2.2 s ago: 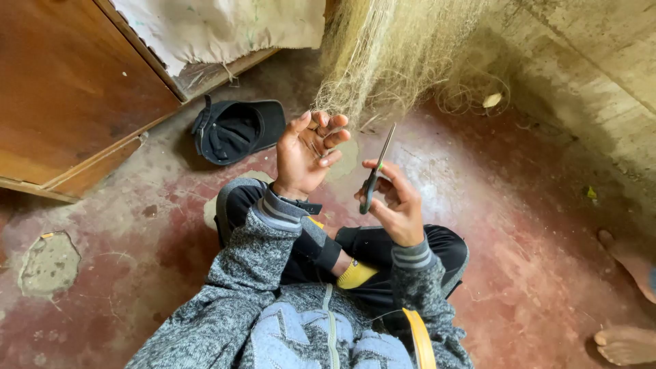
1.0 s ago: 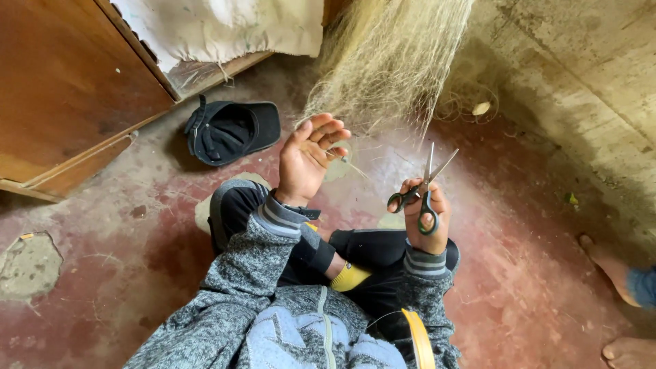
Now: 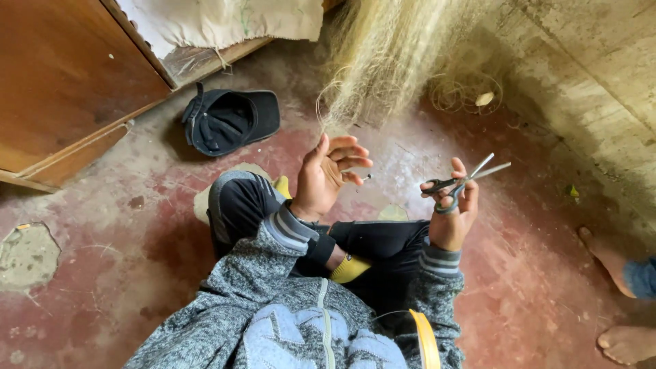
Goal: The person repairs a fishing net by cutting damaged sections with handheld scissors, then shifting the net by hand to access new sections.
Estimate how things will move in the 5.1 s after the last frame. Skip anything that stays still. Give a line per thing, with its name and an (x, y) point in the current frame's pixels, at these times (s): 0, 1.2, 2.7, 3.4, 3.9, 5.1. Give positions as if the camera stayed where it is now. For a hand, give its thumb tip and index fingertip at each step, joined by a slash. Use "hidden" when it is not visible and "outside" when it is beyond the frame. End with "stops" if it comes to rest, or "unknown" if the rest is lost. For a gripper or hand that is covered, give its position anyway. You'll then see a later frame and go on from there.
pale nylon fishing net: (387, 56) (418, 80) (422, 89) (421, 92) (402, 96) (387, 87)
black-handled scissors: (461, 182) (477, 229) (480, 230) (479, 231) (471, 223) (378, 209)
left hand: (323, 136)/(354, 139) (327, 139)/(341, 143) (348, 167)/(353, 161) (338, 182)/(352, 178) (352, 184)/(354, 194) (352, 188)/(350, 199)
right hand: (448, 201)/(455, 176) (485, 256)/(469, 221) (493, 249)/(473, 221) (489, 250)/(471, 222) (480, 239)/(463, 216) (367, 237)/(370, 200)

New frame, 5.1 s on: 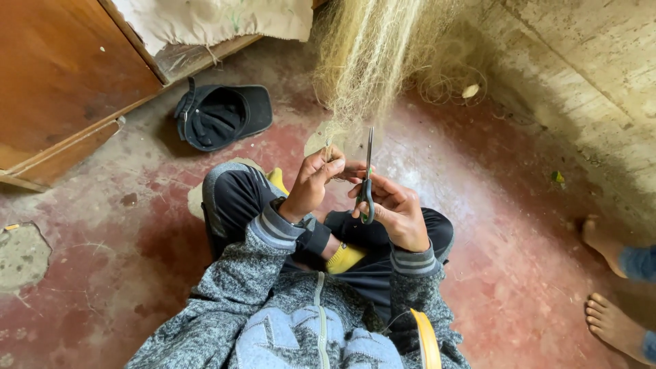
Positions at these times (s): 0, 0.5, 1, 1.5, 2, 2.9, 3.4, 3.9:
pale nylon fishing net: (371, 59) (365, 61) (366, 61) (368, 65) (364, 70) (374, 72) (373, 79) (365, 81)
black-handled scissors: (368, 180) (364, 180) (367, 180) (373, 187) (402, 167) (417, 164) (410, 169) (403, 170)
left hand: (342, 160)/(341, 171) (338, 164)/(337, 173) (344, 162)/(341, 174) (329, 157)/(330, 171) (318, 150)/(328, 177) (311, 137)/(327, 142) (348, 157)/(351, 166) (333, 156)/(339, 167)
right hand: (359, 207)/(360, 173) (355, 205)/(356, 171) (355, 204)/(359, 173) (374, 216)/(369, 183) (402, 205)/(390, 161) (429, 198)/(412, 163) (419, 205)/(401, 162) (409, 209)/(391, 166)

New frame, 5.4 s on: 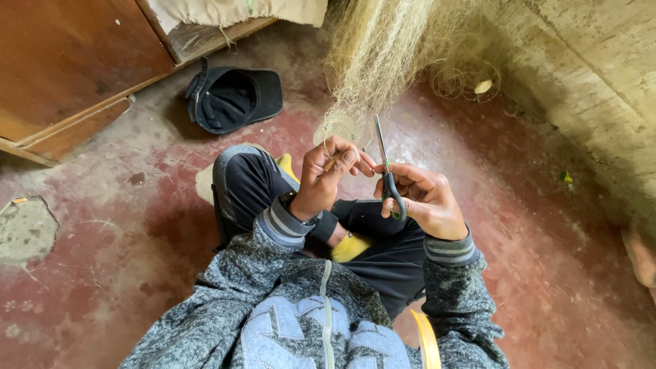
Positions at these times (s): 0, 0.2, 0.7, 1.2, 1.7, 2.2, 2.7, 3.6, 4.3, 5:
pale nylon fishing net: (377, 55) (377, 55) (382, 58) (394, 59) (389, 57) (380, 60) (380, 64) stops
black-handled scissors: (387, 172) (386, 173) (488, 205) hidden hidden hidden hidden hidden hidden hidden
yellow netting needle: (427, 341) (427, 341) (427, 341) (427, 341) (427, 267) (398, 109) (398, 105) (435, 112) (439, 116) (398, 121)
left hand: (355, 152)/(356, 162) (355, 153)/(356, 163) (342, 138)/(347, 152) (340, 140)/(348, 144) (346, 141)/(353, 151) (342, 145)/(353, 143) (350, 145)/(357, 142) (351, 146)/(355, 144) (340, 145)/(343, 152) (340, 142)/(344, 142)
right hand: (386, 205)/(380, 170) (384, 209)/(378, 172) (473, 216)/(484, 205) (490, 200)/(495, 192) (522, 277)/(419, 244) (399, 101)/(395, 95) (411, 97)/(396, 97) (453, 101)/(440, 96) (452, 103)/(443, 103) (402, 116)/(392, 115)

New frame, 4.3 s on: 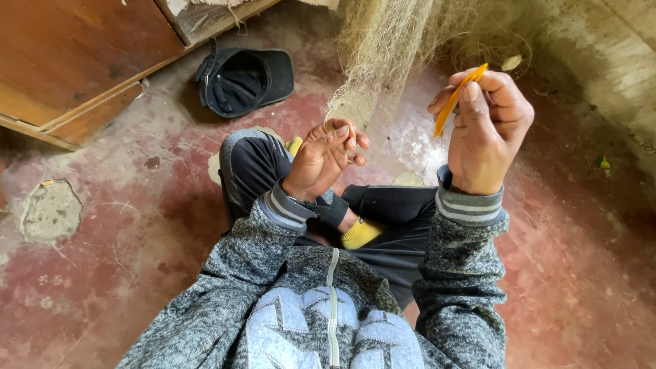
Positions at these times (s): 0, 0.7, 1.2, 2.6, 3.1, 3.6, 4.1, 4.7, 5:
pale nylon fishing net: (387, 49) (388, 46) (387, 44) (390, 36) (392, 30) (405, 36) stops
yellow netting needle: (455, 97) (410, 105) (393, 108) (362, 116) (356, 176) (377, 165) (420, 113) (408, 105) (409, 105)
left hand: (346, 131)/(349, 139) (345, 128)/(350, 128) (350, 131)/(352, 132) (355, 133)/(357, 135) (358, 114)/(361, 122) (383, 116)/(387, 121) (386, 118)/(388, 122) (380, 119)/(382, 121) (377, 119)/(381, 121)
right hand: (467, 83)/(458, 83) (412, 99)/(401, 97) (389, 103)/(384, 90) (355, 142)/(352, 134) (367, 175)/(359, 168) (371, 160)/(363, 155) (421, 110)/(418, 106) (405, 98)/(405, 96) (407, 96)/(406, 95)

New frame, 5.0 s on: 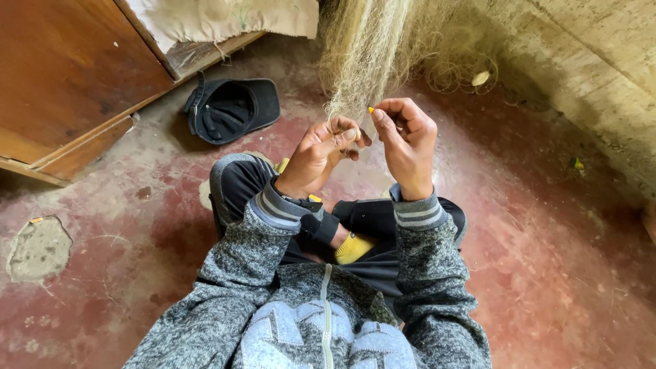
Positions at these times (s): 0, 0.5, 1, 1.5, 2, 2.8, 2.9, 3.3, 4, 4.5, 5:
pale nylon fishing net: (369, 55) (366, 55) (365, 54) (365, 50) (364, 48) (358, 51) (358, 53) (357, 54) (358, 54) (356, 56) (353, 57)
yellow netting needle: (382, 118) (378, 118) (378, 117) (367, 113) (384, 135) (393, 170) (407, 170) (358, 199) (345, 243) (412, 206) (423, 191)
left hand: (353, 131)/(357, 133) (353, 132)/(356, 133) (352, 134)/(357, 135) (346, 126)/(349, 128) (336, 123)/(341, 125) (322, 120)/(327, 121) (323, 120)/(328, 120) (326, 115)/(327, 116) (322, 112)/(323, 114) (314, 115)/(319, 120) (292, 112)/(297, 128)
right hand: (377, 109)/(376, 108) (372, 108)/(372, 108) (372, 110)/(372, 108) (372, 120)/(363, 95) (386, 134)/(377, 126) (372, 170)/(366, 169) (384, 167)/(376, 167) (346, 198)/(332, 193) (326, 237)/(312, 213) (394, 201)/(387, 198) (405, 183)/(398, 182)

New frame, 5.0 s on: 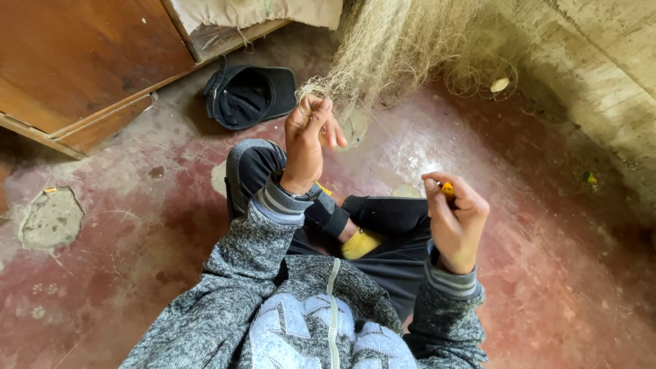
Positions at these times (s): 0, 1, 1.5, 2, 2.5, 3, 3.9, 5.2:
pale nylon fishing net: (392, 49) (379, 35) (384, 32) (394, 30) (396, 33) (395, 33) (398, 35) (400, 37)
yellow netting needle: (448, 190) (381, 87) (390, 92) (402, 91) (405, 93) (426, 117) (461, 190) (484, 236)
left hand: (324, 101)/(327, 117) (337, 107)/(337, 122) (329, 90)/(319, 107) (324, 78)/(326, 69) (361, 76)/(362, 76) (357, 68)/(357, 70) (349, 70)/(350, 72) (344, 77)/(339, 80)
right hand: (430, 180)/(423, 179) (364, 82)/(359, 71) (369, 90)/(368, 94) (381, 90)/(379, 93) (384, 91)/(381, 93) (405, 112)/(406, 93) (443, 184)/(437, 182) (465, 228)/(458, 226)

